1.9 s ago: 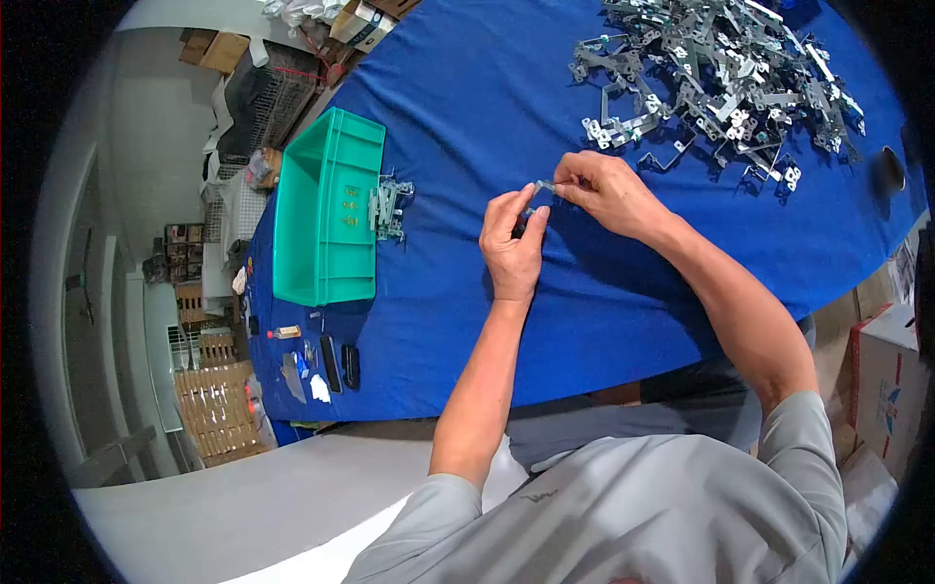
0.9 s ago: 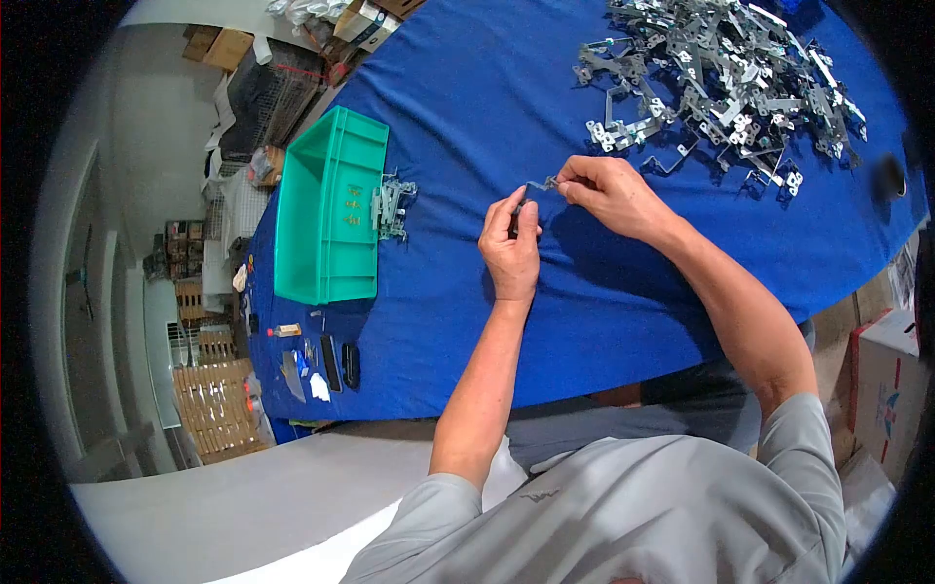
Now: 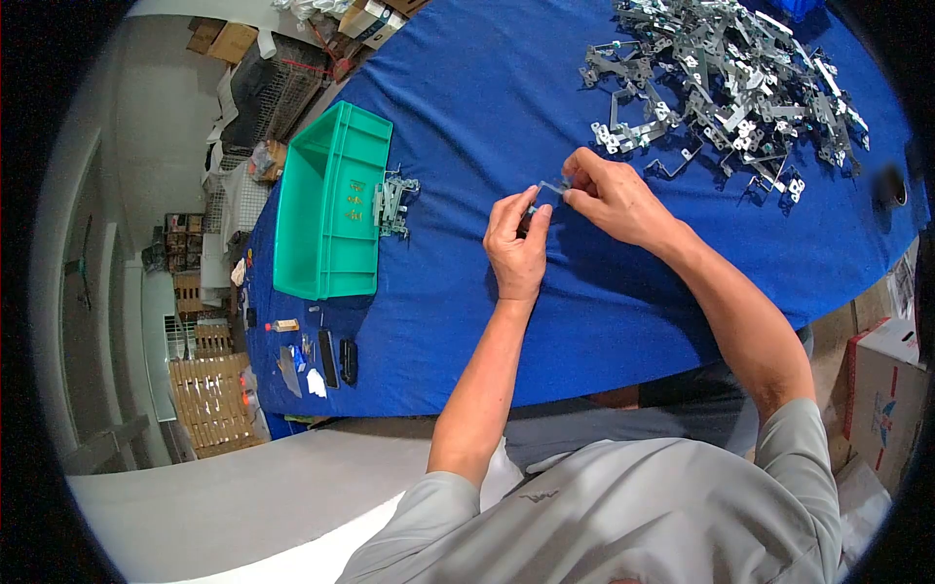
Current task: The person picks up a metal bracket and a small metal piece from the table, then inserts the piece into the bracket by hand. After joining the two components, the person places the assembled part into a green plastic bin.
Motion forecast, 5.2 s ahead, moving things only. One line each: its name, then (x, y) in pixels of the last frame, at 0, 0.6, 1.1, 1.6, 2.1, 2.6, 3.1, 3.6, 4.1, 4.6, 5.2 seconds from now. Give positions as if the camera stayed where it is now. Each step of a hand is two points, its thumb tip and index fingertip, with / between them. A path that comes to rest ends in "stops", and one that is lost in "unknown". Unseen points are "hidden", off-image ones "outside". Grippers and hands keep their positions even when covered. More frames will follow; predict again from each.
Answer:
bent silver metal bracket: (533, 201) (524, 199) (530, 199) (536, 201) (548, 202) (533, 218) (531, 221) (520, 214) (528, 205) (538, 203) (551, 205)
small thin metal pin: (564, 187) (559, 176) (562, 183) (564, 187) (560, 191) (549, 211) (546, 218) (551, 204) (555, 190) (563, 189) (564, 181)
left hand: (547, 207)/(535, 189) (532, 204)/(529, 193) (539, 206)/(529, 190) (549, 209)/(536, 188) (552, 212)/(543, 188) (535, 210)/(493, 184) (531, 210)/(479, 183) (534, 208)/(510, 180) (523, 203)/(524, 186) (534, 208)/(533, 191) (548, 211)/(549, 197)
right hand: (568, 185)/(574, 176) (567, 174)/(569, 181) (569, 187)/(575, 183) (570, 188)/(574, 176) (567, 190)/(571, 183) (558, 209)/(563, 202) (555, 219)/(559, 215) (553, 226)/(556, 220) (565, 193)/(571, 191) (571, 191)/(578, 188) (566, 183)/(574, 188)

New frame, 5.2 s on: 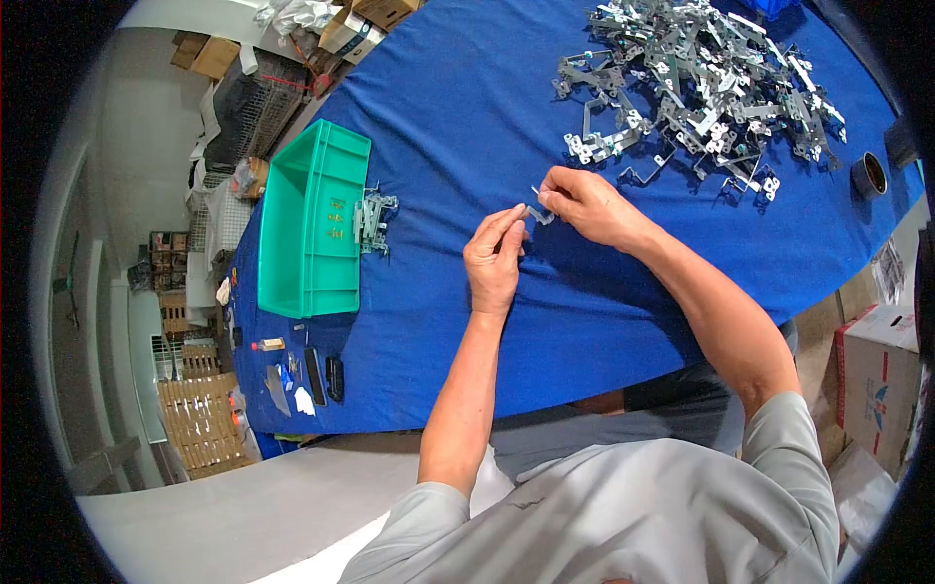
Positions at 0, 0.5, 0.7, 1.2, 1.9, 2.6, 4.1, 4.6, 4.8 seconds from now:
bent silver metal bracket: (526, 218) (504, 217) (505, 216) (516, 212) (499, 216) (515, 213) (512, 212) (523, 216) (529, 219)
left hand: (523, 223)/(524, 209) (497, 217)/(503, 203) (501, 218)/(503, 201) (509, 220)/(510, 202) (496, 217)/(497, 203) (508, 221)/(507, 204) (503, 219)/(504, 203) (514, 225)/(518, 208) (519, 227)/(525, 213)

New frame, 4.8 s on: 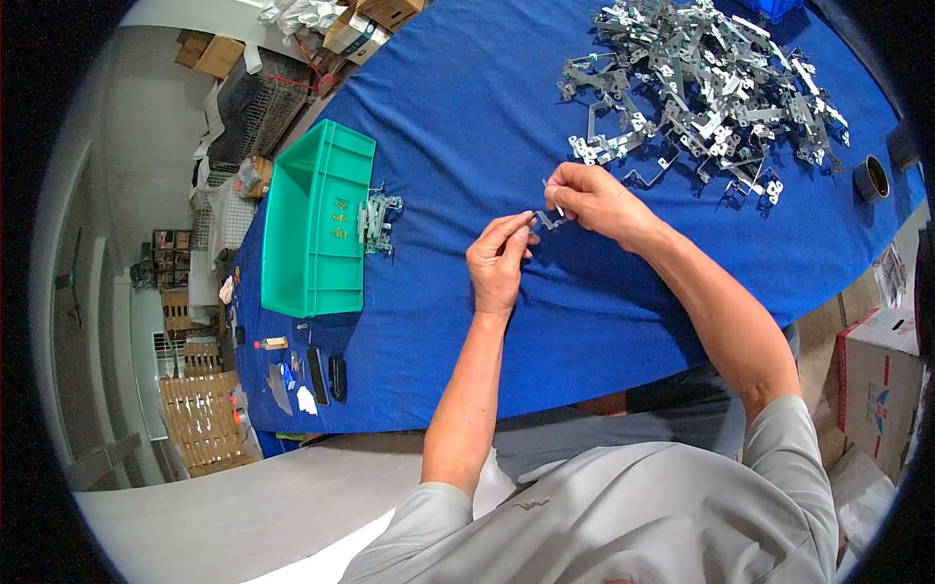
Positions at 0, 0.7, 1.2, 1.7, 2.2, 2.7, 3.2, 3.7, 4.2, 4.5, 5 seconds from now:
bent silver metal bracket: (533, 220) (511, 217) (519, 214) (533, 219) (511, 215) (512, 216) (521, 214) (534, 217) (517, 214) stops
left hand: (523, 228)/(529, 214) (505, 218)/(507, 205) (511, 222)/(513, 206) (522, 227)/(528, 214) (507, 218)/(510, 206) (506, 218)/(510, 205) (513, 223)/(515, 207) (521, 226)/(527, 212) (511, 219)/(516, 204) stops

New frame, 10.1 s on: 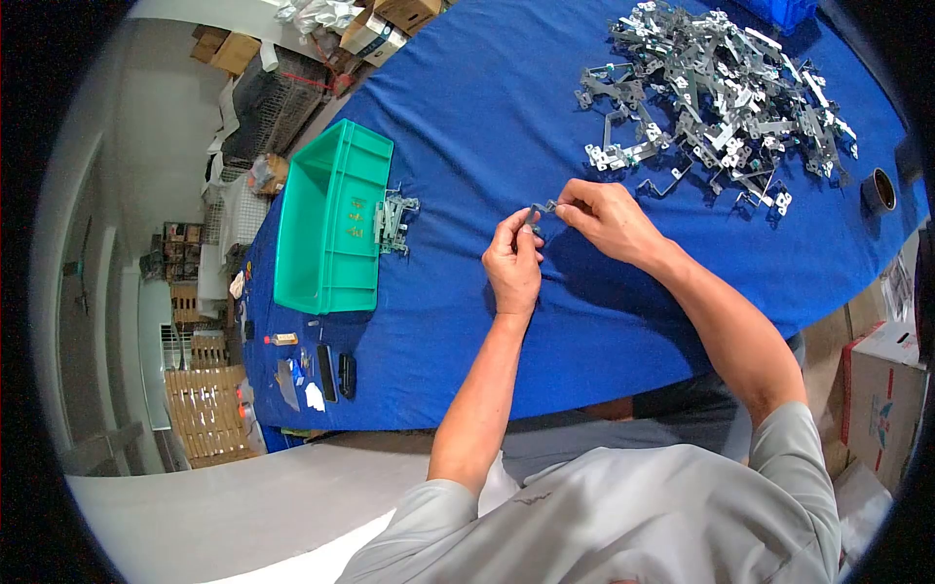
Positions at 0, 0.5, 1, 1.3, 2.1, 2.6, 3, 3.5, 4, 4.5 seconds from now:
right hand: (559, 209)/(568, 209) (563, 210)/(569, 205) (564, 207)/(569, 196) (565, 198)/(572, 189) (565, 210)/(572, 206) (565, 211)/(572, 202) (562, 207)/(566, 209) (564, 210)/(571, 205) (564, 211)/(573, 203) (557, 210)/(563, 215)

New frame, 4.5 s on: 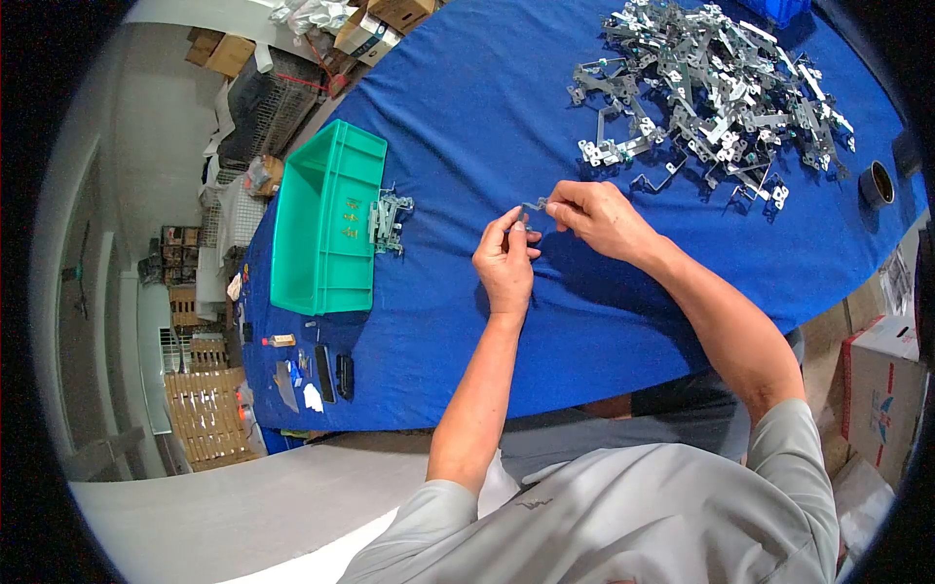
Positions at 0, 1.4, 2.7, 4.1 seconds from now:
bent silver metal bracket: (524, 216) (391, 220) (405, 229) (405, 229)
bent silver metal bracket: (600, 126) (600, 126) (570, 110) (525, 223)
small thin metal pin: (545, 204) hidden (549, 223) (551, 209)
left hand: (518, 222)/(520, 208) (420, 214)/(426, 196) (572, 111)/(571, 103) (520, 227)/(522, 210)
right hand: (550, 207)/(556, 212) (562, 191)/(569, 187) (561, 230)/(568, 223) (558, 215)/(562, 216)

